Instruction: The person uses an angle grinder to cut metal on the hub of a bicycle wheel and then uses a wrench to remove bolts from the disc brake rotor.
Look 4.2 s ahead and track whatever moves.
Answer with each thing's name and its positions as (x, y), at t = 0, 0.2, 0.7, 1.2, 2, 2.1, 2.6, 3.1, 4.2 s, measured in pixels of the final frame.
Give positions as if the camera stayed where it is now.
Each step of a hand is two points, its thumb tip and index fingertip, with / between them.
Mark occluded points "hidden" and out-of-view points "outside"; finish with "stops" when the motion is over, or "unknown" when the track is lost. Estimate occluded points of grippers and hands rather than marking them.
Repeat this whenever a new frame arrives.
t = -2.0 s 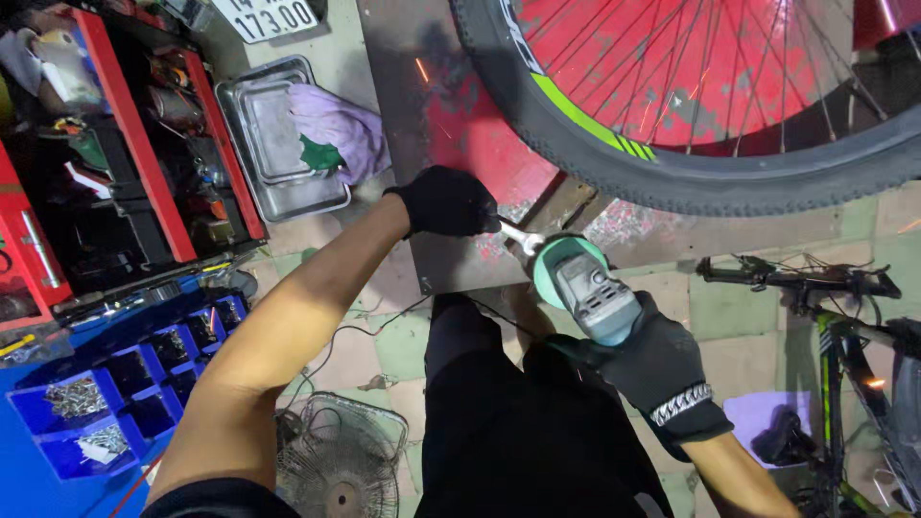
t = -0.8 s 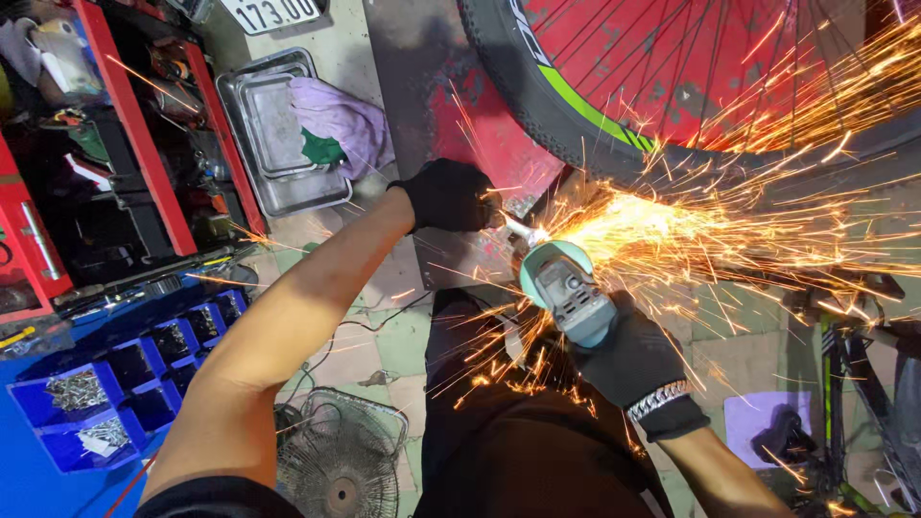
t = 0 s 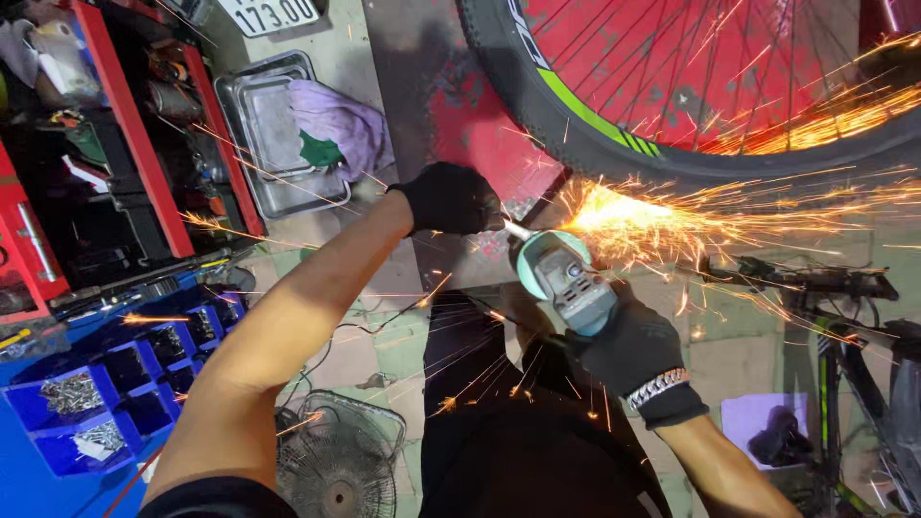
blue angle grinder: (573, 289) (575, 292) (509, 295) (470, 343) (487, 287) (488, 282) (492, 258) (489, 258) (471, 276)
silver combination wrench: (514, 229) (500, 233) (457, 302) (473, 350) (511, 326) (513, 324) (541, 329) (536, 347) (530, 362)
left hand: (494, 225)/(483, 217) (479, 235)/(467, 226) (499, 381)/(468, 309) (499, 410)/(460, 335) (495, 350)/(500, 316) (498, 352)/(498, 310) (511, 361)/(509, 345) (520, 365)/(523, 378) (516, 366)/(524, 406)
right hand: (571, 332)/(603, 304) (561, 333)/(598, 300) (517, 249)/(503, 242) (483, 243)/(472, 250) (521, 276)/(466, 287) (524, 282)/(477, 285) (510, 296)/(486, 301) (507, 296)/(482, 302) (500, 298)/(475, 309)

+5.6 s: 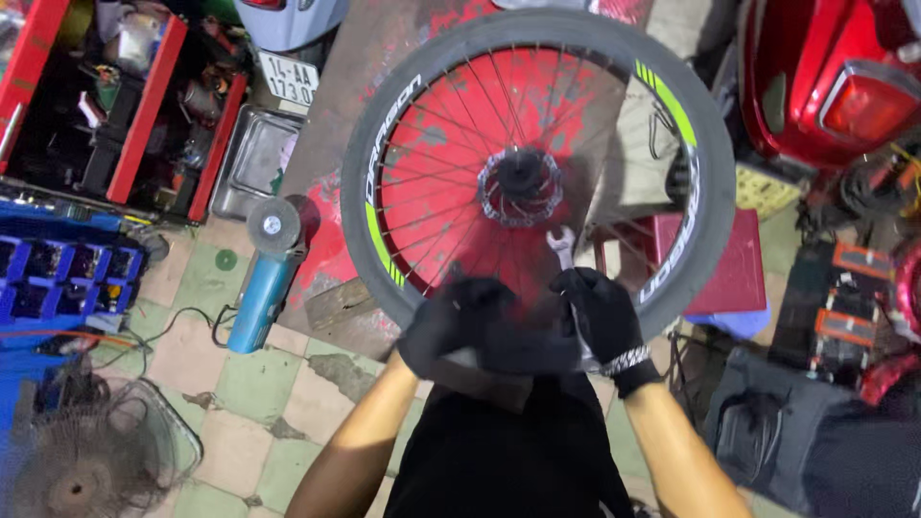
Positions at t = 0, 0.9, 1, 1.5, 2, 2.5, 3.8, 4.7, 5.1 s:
blue angle grinder: (266, 276) (266, 276) (266, 276) (266, 276) (266, 276) (266, 276) (266, 276) (220, 276) (197, 333)
silver combination wrench: (571, 281) (570, 216) (567, 219) (577, 205) (557, 212) (557, 213) (551, 178) hidden hidden
bicycle wheel with disc rotor: (532, 187) (557, 167) (556, 167) (557, 171) (551, 173) (548, 170) (588, 121) (588, 121) hidden
left hand: (503, 307)/(508, 293) (527, 168)/(516, 172) (527, 170)/(513, 178) (518, 194)/(506, 191) (517, 183)/(507, 190) (518, 181)/(516, 164) (336, 378)/(331, 385) (264, 324)/(261, 314) (237, 330)/(248, 331)
right hand: (569, 275)/(557, 284) (549, 219)/(542, 231) (546, 223)/(538, 233) (548, 210)/(545, 223) (531, 214)/(532, 223) (529, 205)/(531, 219) (421, 371)/(418, 352) (259, 303)/(246, 296) (238, 316)/(244, 310)

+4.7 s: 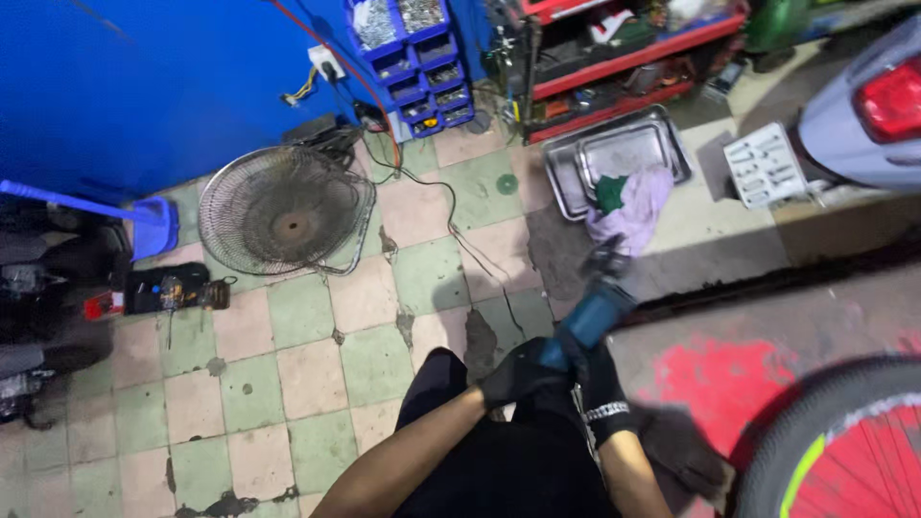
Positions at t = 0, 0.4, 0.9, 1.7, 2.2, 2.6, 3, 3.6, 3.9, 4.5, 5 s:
blue angle grinder: (590, 314) (471, 249) (459, 208) (415, 250) stops
longer silver combination wrench: hidden hidden hidden hidden outside outside outside outside outside (510, 463) outside
left hand: (562, 383)/(557, 354) (486, 272)/(487, 277) (475, 217)/(454, 217) (467, 234)/(460, 239) (488, 125)/(481, 117) outside outside outside outside (488, 407)/(488, 415) outside
right hand: (569, 350)/(566, 328) (503, 272)/(508, 268) (492, 256)/(500, 251) (495, 227)/(502, 223) (496, 173)/(505, 162) (521, 102)/(533, 91) (551, 35)/(564, 27) (583, 8)/(597, 3) (572, 75)/(586, 66) (500, 473)/(501, 446) outside

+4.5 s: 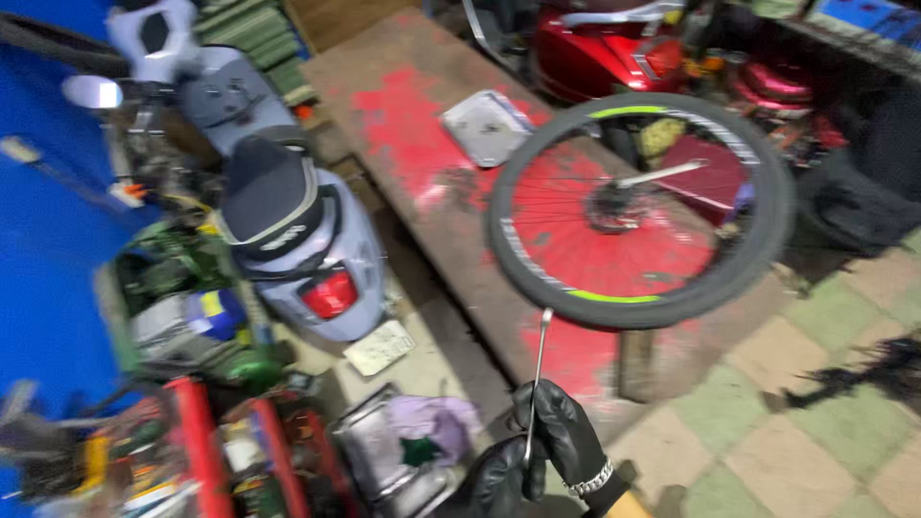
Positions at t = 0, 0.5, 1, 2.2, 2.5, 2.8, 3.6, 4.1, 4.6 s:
silver combination wrench: (659, 174) (659, 174) (659, 174) (646, 204) (642, 209) (645, 198) (658, 193) (652, 205) (638, 195)
longer silver combination wrench: (537, 386) (795, 327) (774, 229) (686, 162) (667, 173) (658, 184) (659, 206) (662, 198) (641, 182)
bicycle wheel with disc rotor: (638, 210) (638, 210) (638, 210) (602, 211) (602, 204) (609, 176) (615, 176) stops
left hand: (500, 436)/(512, 434) (672, 353)/(649, 345) (641, 358)/(616, 345) (659, 231)/(658, 234) (654, 242)/(659, 243) (655, 229)/(661, 232) (668, 226)/(678, 225) (655, 238)/(667, 246) (632, 227)/(627, 242)
right hand: (541, 391)/(520, 402) (792, 348)/(768, 358) (775, 243)/(775, 256) (694, 167)/(694, 181) (677, 176)/(677, 186) (671, 185)/(672, 195) (678, 213)/(674, 219) (681, 206)/(685, 208) (650, 173)/(650, 175)

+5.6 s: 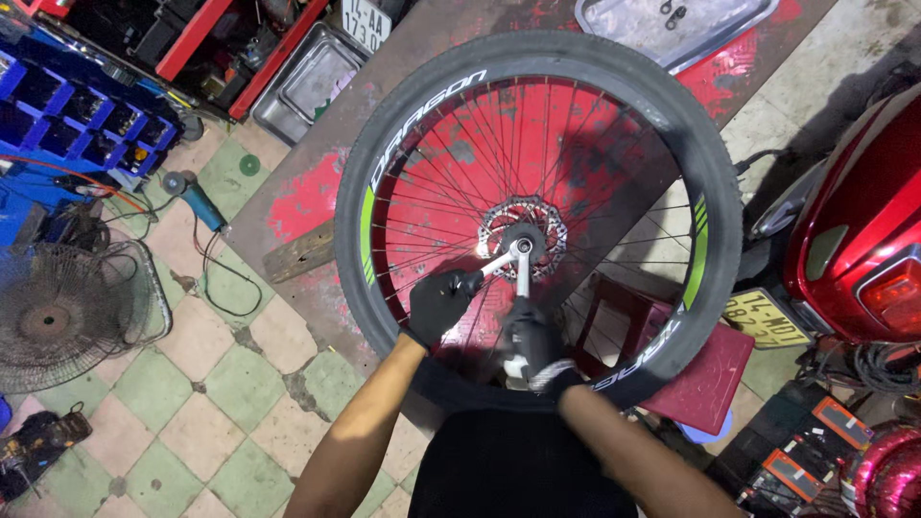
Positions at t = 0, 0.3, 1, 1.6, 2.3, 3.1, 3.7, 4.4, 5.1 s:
silver combination wrench: (492, 266) (492, 268) (491, 268) (492, 271) (533, 291) (521, 290) (529, 302) (554, 256) (557, 254)
longer silver combination wrench: (522, 292) (510, 293) (560, 257) (581, 307) (559, 284) (540, 284) (511, 276) (501, 234) (498, 226)
left hand: (478, 281)/(466, 291) (477, 279)/(465, 289) (480, 280)/(467, 290) (478, 289)/(475, 291) (541, 249)/(536, 232) (553, 299)/(537, 287) (507, 294)/(514, 285) (508, 241)/(494, 232) (501, 233)/(481, 216)
right hand: (512, 312)/(508, 319) (501, 306)/(492, 316) (592, 270)/(590, 273) (560, 325)/(557, 335) (542, 319)/(536, 314) (525, 323)/(525, 310) (527, 280)/(519, 285) (550, 258)/(567, 255) (546, 256)/(552, 260)

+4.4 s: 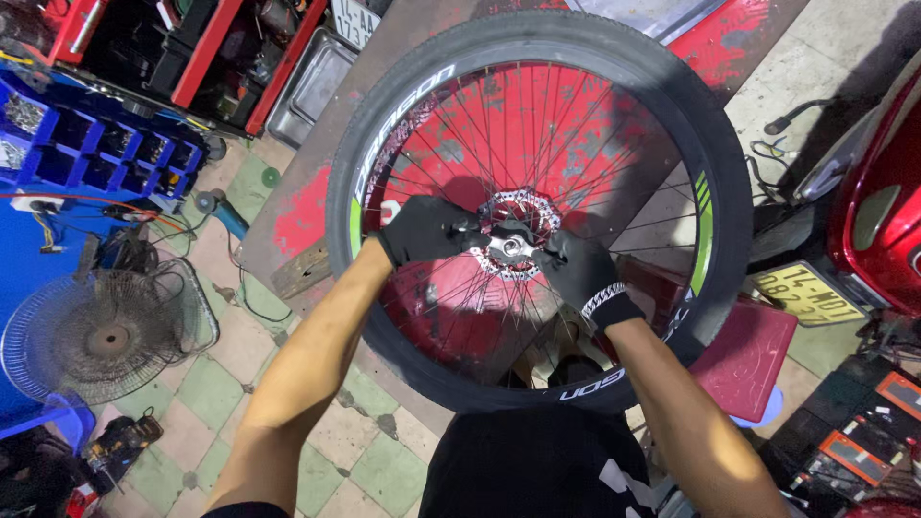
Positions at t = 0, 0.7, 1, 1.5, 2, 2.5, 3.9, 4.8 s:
longer silver combination wrench: (475, 237) (478, 226) (511, 273) (495, 250) (492, 251) (476, 245) (488, 256) (493, 248)
left hand: (482, 244)/(470, 235) (480, 234)/(461, 217) (522, 296)/(525, 298) (512, 255)/(506, 224) (514, 266)/(503, 257) (502, 248)/(496, 251) (509, 263)/(492, 260) (513, 261)/(496, 227)
right hand: (533, 256)/(552, 251) (533, 252)/(542, 256) (536, 255)/(533, 252) (528, 253)/(533, 246) (528, 250)/(538, 248) (527, 249)/(541, 256) (532, 262)/(531, 250) (535, 259)/(541, 249)

